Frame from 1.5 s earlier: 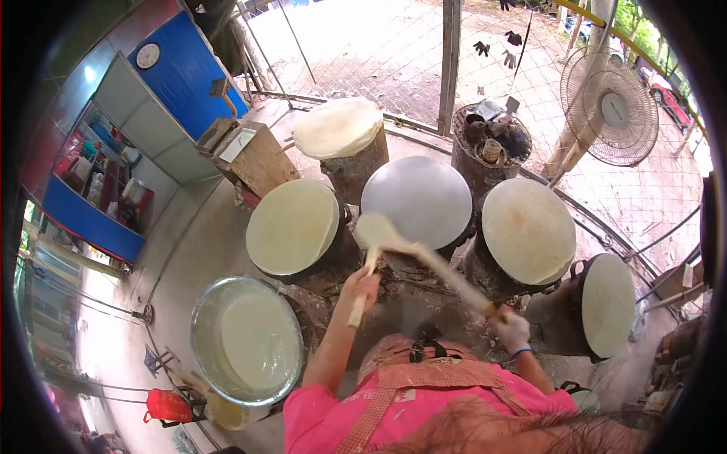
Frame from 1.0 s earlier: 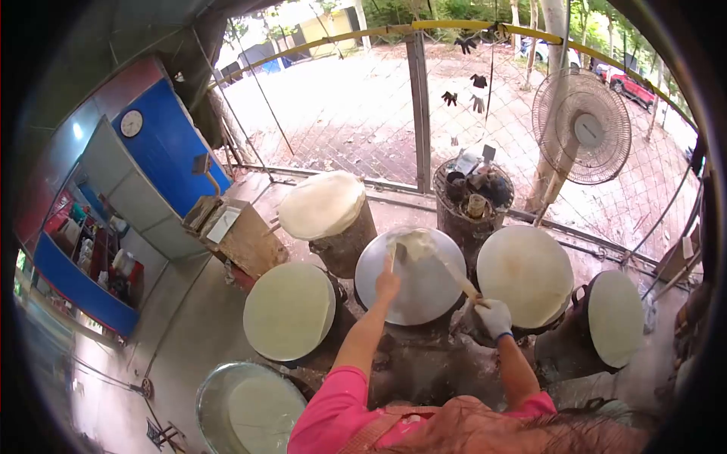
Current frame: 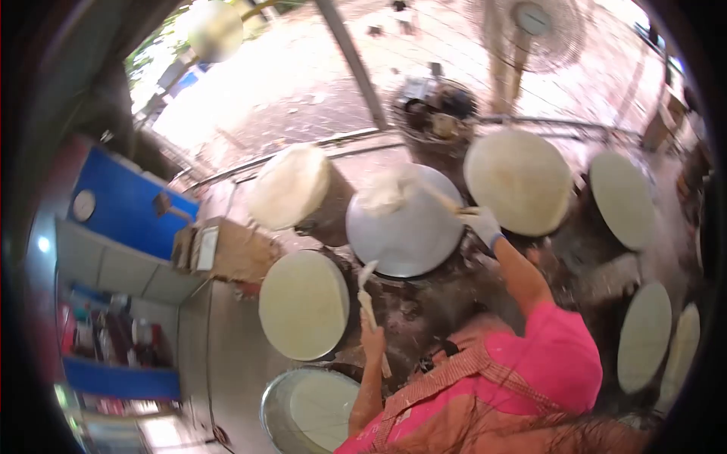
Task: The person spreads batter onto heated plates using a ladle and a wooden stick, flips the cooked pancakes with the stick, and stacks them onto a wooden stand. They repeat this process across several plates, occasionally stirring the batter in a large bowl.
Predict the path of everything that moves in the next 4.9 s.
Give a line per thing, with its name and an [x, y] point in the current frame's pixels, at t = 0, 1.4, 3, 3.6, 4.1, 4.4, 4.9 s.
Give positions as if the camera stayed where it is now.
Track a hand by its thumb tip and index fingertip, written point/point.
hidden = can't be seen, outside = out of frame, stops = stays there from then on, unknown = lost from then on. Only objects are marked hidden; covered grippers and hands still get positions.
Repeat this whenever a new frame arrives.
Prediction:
ladle with pale handle: [368, 309] [376, 320] [389, 388] [390, 404] [411, 389] [416, 379] [422, 363]
long flat wooden stick: [437, 199] [410, 226] [445, 268] [447, 274] [450, 220] [467, 224] [444, 186]
left hand: [380, 328]/[360, 309] [397, 337]/[371, 325] [408, 400]/[387, 391] [399, 424]/[402, 434] [412, 398]/[411, 409] [416, 389]/[415, 399] [421, 401]/[421, 411]
right hand: [458, 217]/[456, 212] [449, 208]/[450, 210] [476, 295]/[476, 290] [468, 293]/[468, 288] [475, 250]/[476, 249] [491, 253]/[490, 254] [456, 201]/[458, 201]

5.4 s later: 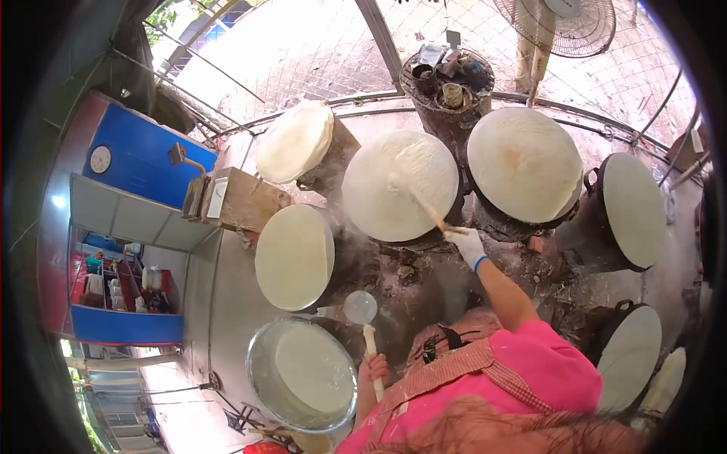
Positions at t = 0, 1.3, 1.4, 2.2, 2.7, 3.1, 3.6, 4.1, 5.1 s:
ladle with pale handle: [370, 339] [380, 282] [384, 285] [436, 330] [435, 329] [433, 329] [435, 337] [434, 337] [353, 367]
long flat wooden stick: [426, 207] [425, 246] [415, 235] [592, 151] [577, 119] [574, 108] [562, 102] [601, 123] [336, 112]
pancake with browned spot: [524, 165] [524, 165] [524, 165] [524, 165] [522, 164] [525, 162] [524, 159] [531, 149] [422, 198]
left hand: [373, 353]/[370, 363] [384, 295]/[386, 302] [381, 294]/[380, 304] [434, 340]/[429, 354] [435, 340]/[431, 353] [433, 342]/[430, 356] [436, 348]/[436, 362] [434, 349]/[433, 363] [358, 374]/[357, 386]
right hand: [449, 234]/[446, 230] [468, 276]/[473, 271] [465, 279]/[472, 273] [583, 205]/[584, 209] [574, 169]/[573, 171] [573, 165]/[575, 169] [569, 166]/[572, 170] [576, 189]/[578, 193] [418, 112]/[425, 98]

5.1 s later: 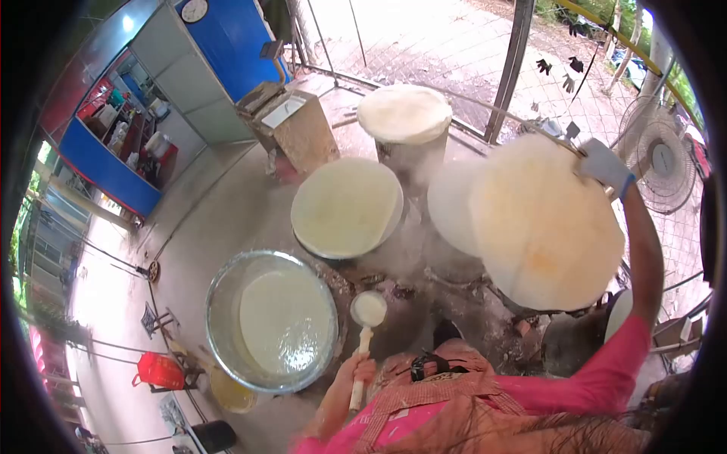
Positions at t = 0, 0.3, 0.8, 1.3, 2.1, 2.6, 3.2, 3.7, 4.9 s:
ladle with pale handle: [365, 340] [357, 319] [365, 299] [359, 322] [333, 350] [348, 305] [321, 335] [310, 356] [328, 336]
long flat wooden stick: [525, 121] [437, 47] [366, 105] [363, 136] [286, 131] [305, 66] [307, 244] [366, 221] [382, 210]
pancake with browned spot: [545, 224] [469, 132] [401, 75] [406, 114] stops
pale yellow pancake: [346, 208] [346, 208] [346, 208] [346, 208] [333, 162] [384, 116] [344, 194] [348, 207] [348, 207]
left hand: [365, 351]/[359, 362] [361, 330]/[357, 343] [363, 295]/[362, 308] [366, 340]/[371, 351] [340, 359]/[339, 372] [352, 315]/[352, 328] [325, 351]/[323, 362] [313, 369]/[309, 377] [330, 347]/[324, 357]
right hand: [582, 168]/[585, 163] [490, 79]/[489, 79] [412, 91]/[410, 87] [403, 143]/[405, 132] [331, 128]/[334, 131] [364, 74]/[366, 78] [332, 230]/[334, 225] [381, 250]/[389, 238] [408, 241]/[413, 238]

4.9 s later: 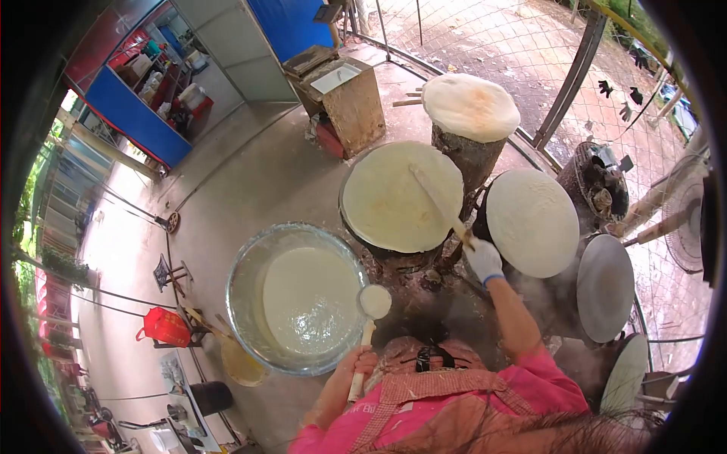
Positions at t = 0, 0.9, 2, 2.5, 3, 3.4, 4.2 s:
ladle with pale handle: [367, 334] [335, 345] [163, 314] [264, 307] [538, 346] [626, 296] [595, 271]
long flat wooden stick: [443, 208] [391, 265] [272, 262] [370, 325] [543, 389] [624, 374] [627, 288]
left hand: [367, 345]/[359, 354] [336, 363]/[339, 375] [171, 329]/[178, 351] [256, 316]/[251, 338] [535, 337]/[537, 345] [621, 304]/[616, 304] [590, 280]/[600, 260]
right hand: [465, 246]/[468, 244] [449, 300]/[452, 292] [334, 304]/[345, 286] [407, 359]/[416, 350] [534, 430]/[534, 429] [608, 398]/[610, 395] [615, 318]/[615, 319]

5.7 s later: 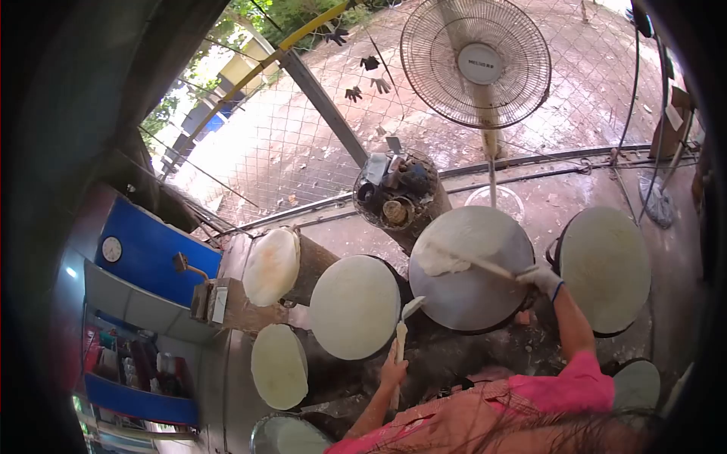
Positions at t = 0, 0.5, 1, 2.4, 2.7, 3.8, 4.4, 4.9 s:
ladle with pale handle: [401, 336] [393, 357] [387, 382] [352, 423] [349, 427] [401, 402] [380, 400] [386, 380]
long flat wooden stick: [475, 261] [468, 236] [455, 259] [476, 343] [495, 320] [527, 298] [528, 286] [509, 285]
left hand: [405, 363]/[393, 342] [403, 382]/[387, 361] [399, 404]/[383, 386] [349, 444]/[343, 451] [347, 445]/[345, 452] [398, 416]/[390, 424] [376, 417]/[368, 425] [380, 389]/[372, 397]
right hand: [517, 276]/[514, 273] [506, 254]/[503, 254] [500, 258]/[498, 257] [477, 380]/[482, 376] [498, 362]/[503, 358] [530, 329]/[533, 323] [521, 321]/[520, 318] [522, 302]/[526, 297]

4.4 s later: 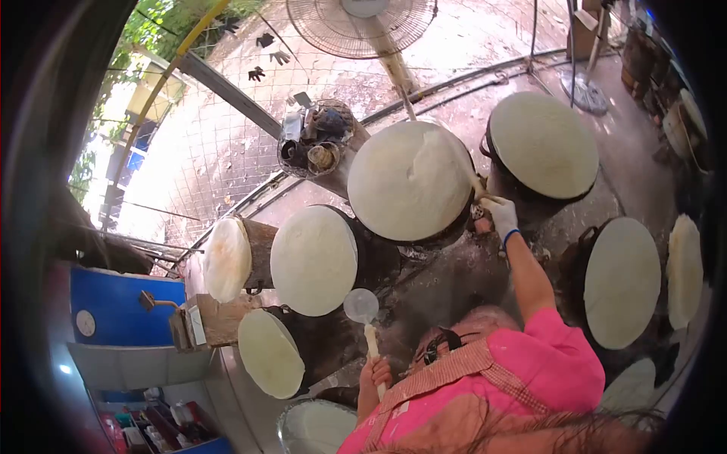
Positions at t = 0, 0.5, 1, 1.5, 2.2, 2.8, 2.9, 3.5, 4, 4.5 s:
ladle with pale handle: [371, 337] [369, 316] [386, 231] [369, 308] [355, 436] [329, 449] [325, 440] [308, 428] [326, 438] outside
long flat wooden stick: [469, 173] [450, 178] [471, 200] [393, 248] [244, 302] [188, 302] [165, 282] [223, 318] [228, 322] [323, 437]
pale yellow pancake: [270, 353] [270, 353] [270, 353] [270, 353] [270, 353] [251, 349] [231, 314] [218, 265] [224, 267] [224, 267]
left hand: [376, 357]/[372, 367] [368, 327]/[364, 338] [401, 235]/[395, 236] [371, 314]/[371, 329] [366, 440]/[372, 449] [336, 451]/outside [334, 442]/[340, 448] [317, 426]/[326, 433] [330, 440]/[339, 442] outside
right hand: [477, 208]/[475, 206] [470, 190]/[471, 185] [498, 232]/[502, 228] [448, 288]/[450, 280] [281, 321]/[288, 316] [229, 314]/[234, 312] [198, 284]/[203, 283] [227, 286]/[226, 284] [240, 307]/[231, 299] [311, 425]/[306, 417]

